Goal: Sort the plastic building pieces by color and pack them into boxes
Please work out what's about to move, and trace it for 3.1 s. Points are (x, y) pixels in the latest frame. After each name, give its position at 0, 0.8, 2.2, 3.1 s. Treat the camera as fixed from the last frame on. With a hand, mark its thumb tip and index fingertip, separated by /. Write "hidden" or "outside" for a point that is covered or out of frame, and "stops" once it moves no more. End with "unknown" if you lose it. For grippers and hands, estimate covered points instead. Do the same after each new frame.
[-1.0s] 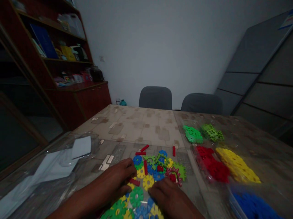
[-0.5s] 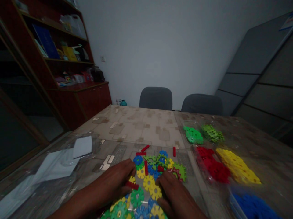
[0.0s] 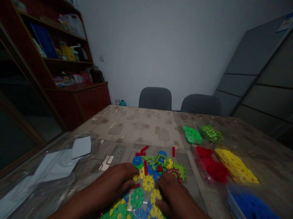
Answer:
yellow snowflake disc: (148, 182) (148, 182) (152, 187) (165, 161)
yellow snowflake disc: (141, 173) (138, 179) (136, 181) (160, 161)
left hand: (135, 182)/(140, 180) (137, 182)/(145, 177) (132, 186)/(134, 179) (143, 184)/(145, 181)
right hand: (160, 206)/(155, 191) (152, 196)/(145, 173) (156, 196)/(150, 185) (170, 165)/(166, 162)

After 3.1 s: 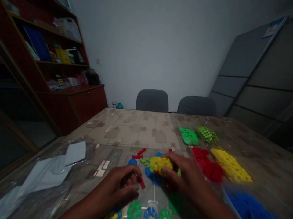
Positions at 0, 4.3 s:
left hand: (139, 188)/(142, 186) (121, 197)/(139, 178)
right hand: (167, 168)/(162, 165) (155, 212)/(154, 215)

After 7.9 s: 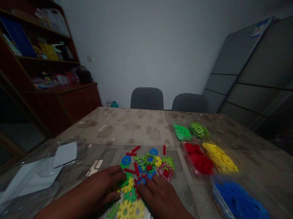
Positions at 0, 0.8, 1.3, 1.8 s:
red square frame piece: (142, 185) (198, 152) hidden hidden
left hand: (119, 194)/(129, 184) (117, 192)/(130, 183) (115, 191)/(126, 182) (116, 194)/(126, 189)
right hand: (140, 195)/(139, 189) (201, 151)/(194, 145) (169, 190)/(166, 185) (162, 190)/(159, 192)

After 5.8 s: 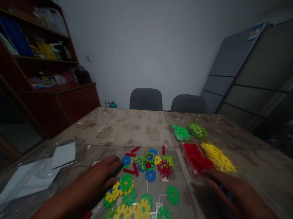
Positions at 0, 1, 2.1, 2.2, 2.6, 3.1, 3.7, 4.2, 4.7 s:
blue snowflake disc: (153, 152) (152, 152) (154, 157) (154, 158) (155, 156) (152, 181) (148, 183) (145, 183) (141, 183)
blue snowflake disc: (126, 161) (115, 181) (111, 186) (111, 187) (114, 186) (119, 176) (126, 185) (126, 186) (129, 185)
blue snowflake disc: (151, 175) (151, 175) (151, 175) (151, 175) (151, 175) (151, 175) (143, 186) (141, 187) (138, 187)
left hand: (118, 178)/(126, 166) (119, 174)/(131, 169) (105, 193)/(121, 182) (103, 198)/(121, 182) (106, 193)/(113, 185) (121, 177)/(115, 181) (126, 187)/(126, 189) (125, 189)/(127, 190) (123, 189)/(122, 190)
right hand: (207, 183)/(198, 179) (152, 154)/(153, 162) (155, 162)/(154, 154) (156, 164)/(155, 156) (157, 159)/(155, 153) (156, 187)/(154, 185) (150, 192)/(148, 178) (147, 190)/(144, 179) (142, 189)/(138, 180)

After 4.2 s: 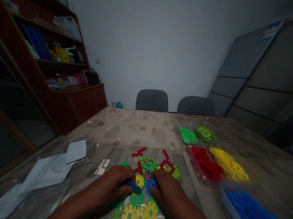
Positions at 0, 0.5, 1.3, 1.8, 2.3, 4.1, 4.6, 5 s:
blue snowflake disc: (152, 185) (149, 184) (158, 179) (252, 180) hidden hidden hidden hidden
blue snowflake disc: (134, 186) (136, 185) (152, 178) (245, 177) hidden hidden hidden hidden
blue snowflake disc: (150, 188) (148, 188) (160, 182) (257, 182) hidden hidden hidden hidden
red toothed ring: (167, 167) (167, 167) (167, 167) (167, 167) (167, 167) hidden (212, 159) hidden
left hand: (133, 189)/(134, 190) (131, 189)/(130, 190) (135, 178)/(138, 168) (129, 170)/(133, 165) (129, 173)/(132, 172) (124, 182)/(131, 175) (101, 210)/(114, 192) unknown
right hand: (154, 192)/(150, 181) (149, 191)/(145, 181) (156, 185)/(152, 177) (252, 181)/(248, 174) (238, 181)/(230, 176) unknown

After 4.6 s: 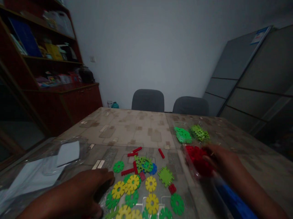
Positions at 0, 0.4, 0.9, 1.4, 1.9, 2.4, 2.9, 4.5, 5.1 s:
green snowflake disc: (177, 204) (177, 204) (177, 204) (173, 203) (168, 218) (166, 218) (150, 202) (183, 136) hidden
green snowflake disc: (112, 200) (112, 200) hidden hidden hidden (118, 195) (130, 197) (181, 134) hidden
right hand: (204, 154)/(200, 154) (204, 153)/(197, 152) (180, 200)/(171, 197) (181, 213)/(169, 191) outside/(162, 213) outside/(163, 218) (154, 205)/(151, 197) (184, 132)/(181, 131) (151, 214)/(149, 204)

